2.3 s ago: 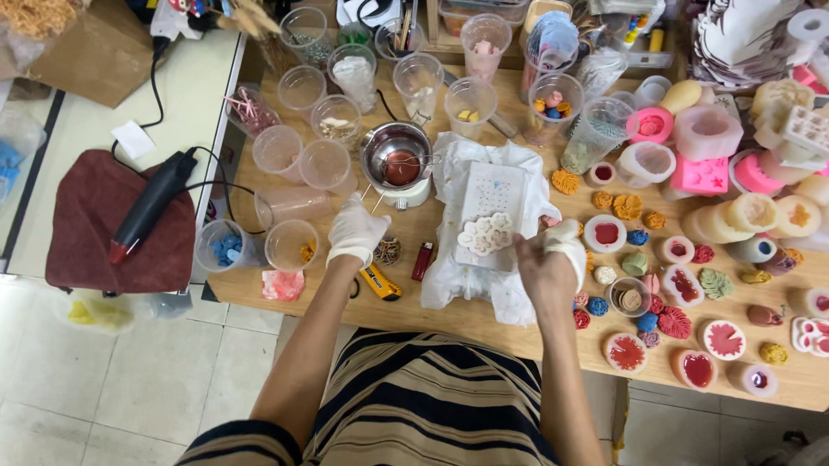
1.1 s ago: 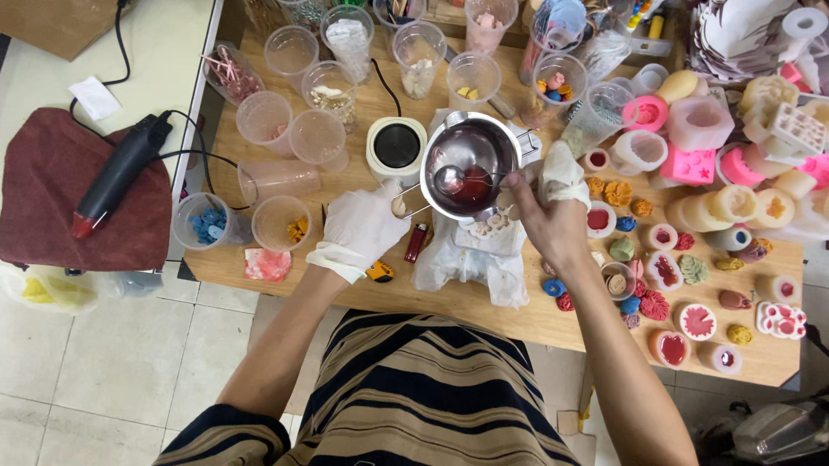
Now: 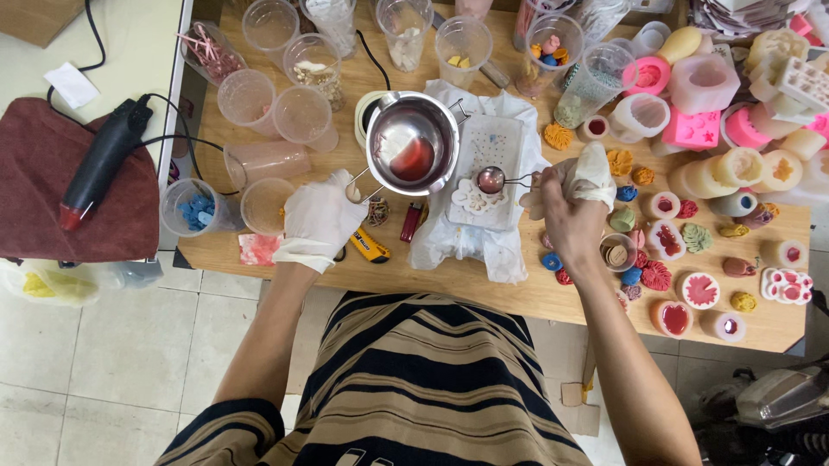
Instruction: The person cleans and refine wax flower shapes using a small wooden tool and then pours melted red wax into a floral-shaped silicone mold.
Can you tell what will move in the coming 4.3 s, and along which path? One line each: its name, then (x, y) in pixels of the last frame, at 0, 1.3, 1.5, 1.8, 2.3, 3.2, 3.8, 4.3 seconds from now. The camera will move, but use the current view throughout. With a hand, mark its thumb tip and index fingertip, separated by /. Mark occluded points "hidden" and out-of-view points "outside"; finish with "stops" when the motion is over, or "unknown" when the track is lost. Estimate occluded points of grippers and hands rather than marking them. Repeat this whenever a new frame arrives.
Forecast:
stainless steel melting pot: (412, 145) (459, 153) (460, 154) (464, 158) (449, 158) (424, 152) (454, 160) (419, 149)
small metal spoon: (500, 180) (475, 167) (473, 171) (474, 171) (490, 172) (498, 179) (467, 174) (498, 172)
left hand: (361, 197)/(346, 195) (408, 211)/(386, 200) (407, 212)/(385, 202) (412, 214)/(391, 204) (401, 213)/(380, 206) (385, 214)/(361, 211) (405, 217)/(384, 211) (382, 211)/(359, 208)
right hand: (549, 172)/(543, 185) (512, 168)/(512, 181) (511, 169)/(512, 181) (517, 168)/(517, 183) (549, 166)/(543, 173) (559, 196)/(555, 189) (506, 172)/(503, 185) (547, 174)/(542, 188)

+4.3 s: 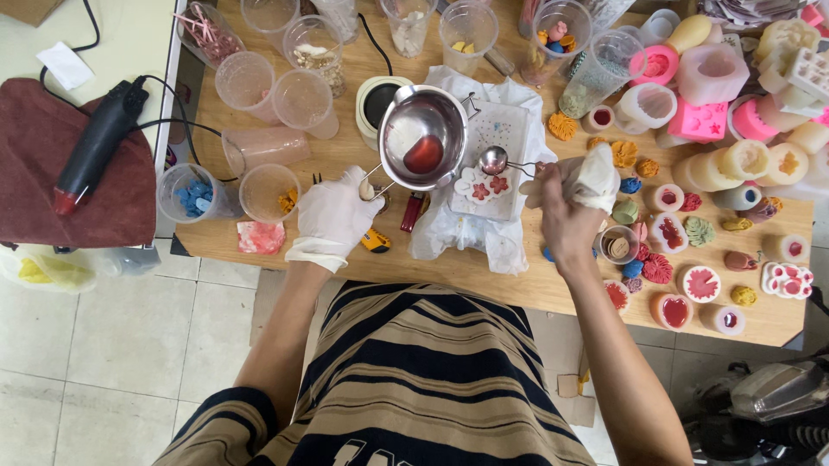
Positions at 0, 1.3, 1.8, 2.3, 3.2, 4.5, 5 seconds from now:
stainless steel melting pot: (422, 137) (464, 146) (442, 144) (436, 143) (441, 139) (420, 143) (423, 145)
small metal spoon: (503, 162) (474, 159) (510, 156) (520, 152) (479, 147) (498, 164) (483, 172)
left hand: (383, 200)/(360, 196) (413, 204)/(391, 195) (396, 203)/(376, 194) (392, 203)/(369, 193) (396, 205)/(374, 198) (383, 209)/(359, 203) (385, 208)/(360, 204)
right hand: (553, 164)/(548, 178) (508, 166)/(503, 178) (571, 161)/(566, 171) (563, 173)/(553, 186) (531, 178)/(528, 177) (544, 187)/(541, 187) (507, 205)/(509, 210)

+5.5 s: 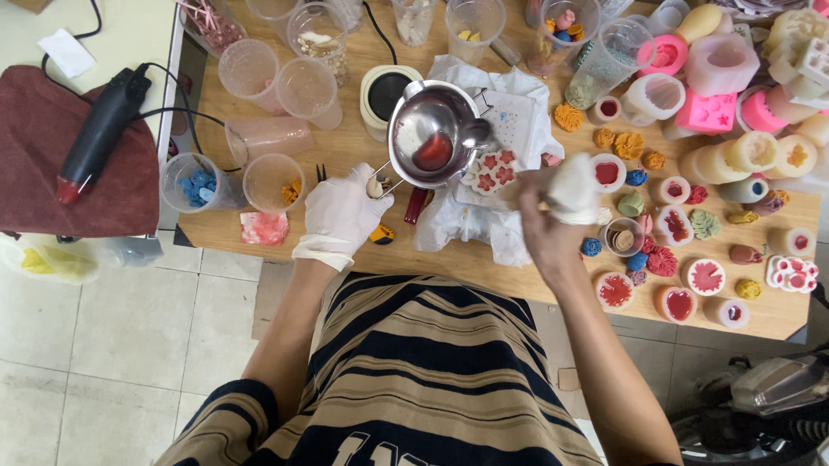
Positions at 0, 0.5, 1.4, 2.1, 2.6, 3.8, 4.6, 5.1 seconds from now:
small metal spoon: (487, 140) (458, 153) (488, 150) (489, 151) (470, 146) (491, 156) (455, 163) (484, 165)
right hand: (535, 178)/(529, 176) (494, 170)/(496, 181) (538, 174)/(531, 174) (529, 182)/(524, 188) (502, 189)/(499, 189) (519, 194)/(521, 198) (514, 174)/(506, 175) (513, 199)/(513, 208)

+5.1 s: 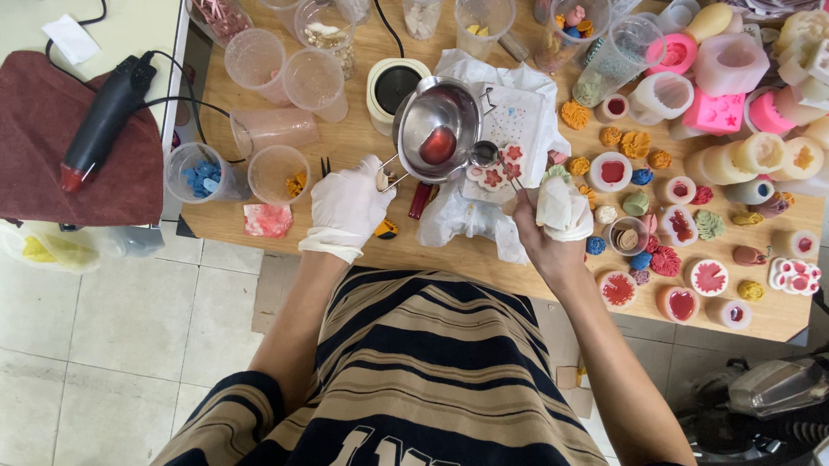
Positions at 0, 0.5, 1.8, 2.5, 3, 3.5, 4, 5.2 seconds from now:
stainless steel melting pot: (437, 129) (450, 135) (446, 128) (447, 129) (436, 127) (427, 108) (404, 77) (402, 64)
small metal spoon: (491, 160) (464, 151) (460, 142) (475, 144) (490, 152) (437, 126) (406, 74) (406, 74)
white silicone mold with small flower cavities: (496, 170) (496, 170) (496, 170) (496, 170) (496, 170) (496, 170) (496, 170) (507, 157)
left hand: (394, 192)/(373, 181) (402, 193)/(382, 181) (399, 191)/(377, 182) (400, 192)/(377, 182) (394, 190)/(374, 183) (395, 179)/(371, 176) (395, 136)/(377, 138) (511, 184)/(507, 129)
right hand: (520, 195)/(519, 204) (489, 176)/(493, 179) (501, 158)/(501, 160) (525, 167)/(519, 169) (535, 177)/(538, 181) (559, 135)/(544, 136) (603, 183)/(601, 179) (601, 206)/(599, 205)

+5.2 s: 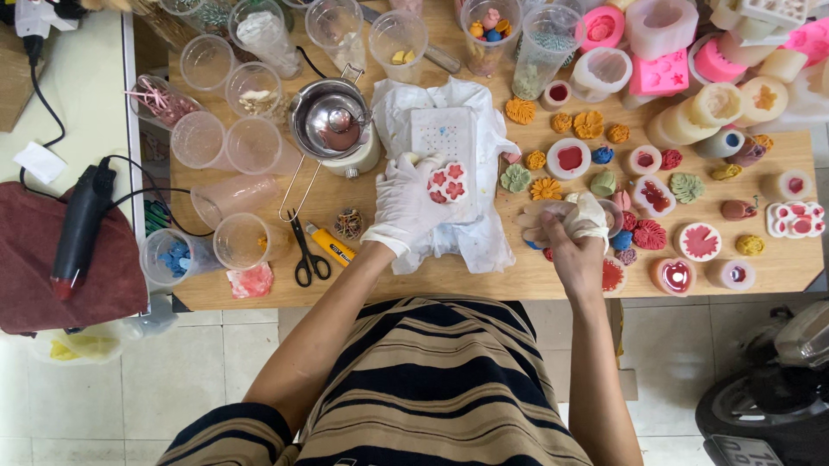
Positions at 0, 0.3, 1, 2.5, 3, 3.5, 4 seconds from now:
white silicone mold with small flower cavities: (444, 184) (446, 185) (440, 190) (450, 193) (452, 194) (456, 196) (466, 196)
left hand: (455, 208)/(437, 157) (456, 213)/(445, 159) (414, 211)/(407, 190) (424, 206)/(423, 182) (427, 205)/(425, 184) (431, 209)/(433, 182) (440, 209)/(443, 186)
right hand: (547, 212)/(547, 210) (534, 205)/(533, 207) (468, 195)/(461, 161) (479, 198)/(483, 175) (489, 195)/(486, 184) (494, 194)/(490, 186) (502, 195)/(497, 179)

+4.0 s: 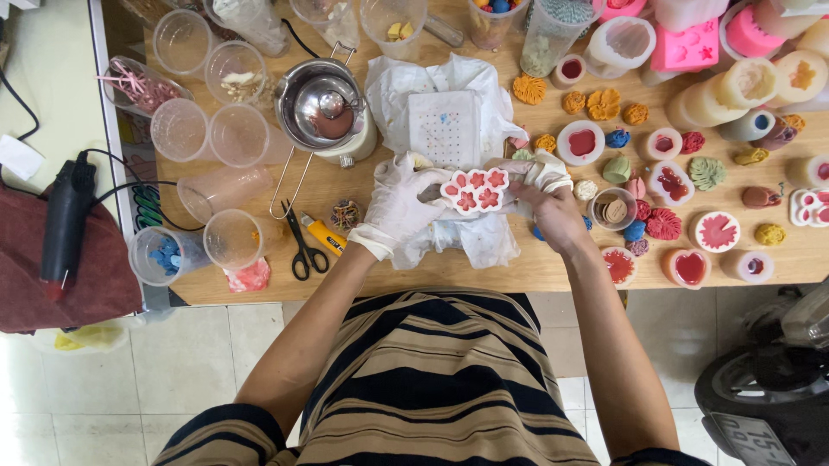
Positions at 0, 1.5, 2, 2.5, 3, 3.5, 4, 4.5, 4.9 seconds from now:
white silicone mold with small flower cavities: (475, 190) (548, 270) (541, 270) (535, 266) (534, 262) (535, 258) (540, 258) (541, 260) (544, 268)
left hand: (446, 206)/(449, 181) (526, 274)/(540, 258) (526, 273)/(537, 257) (516, 265)/(526, 252) (515, 261)/(523, 247) (518, 256)/(523, 241) (525, 253)/(527, 239) (530, 268)/(524, 239) (547, 247)/(541, 223)
right hand: (514, 188)/(510, 169) (591, 283)/(589, 271) (575, 282)/(571, 271) (569, 279)/(566, 264) (578, 283)/(570, 261) (599, 290)/(591, 273) (623, 302)/(614, 285) (626, 298)/(618, 283) (634, 284)/(627, 272)

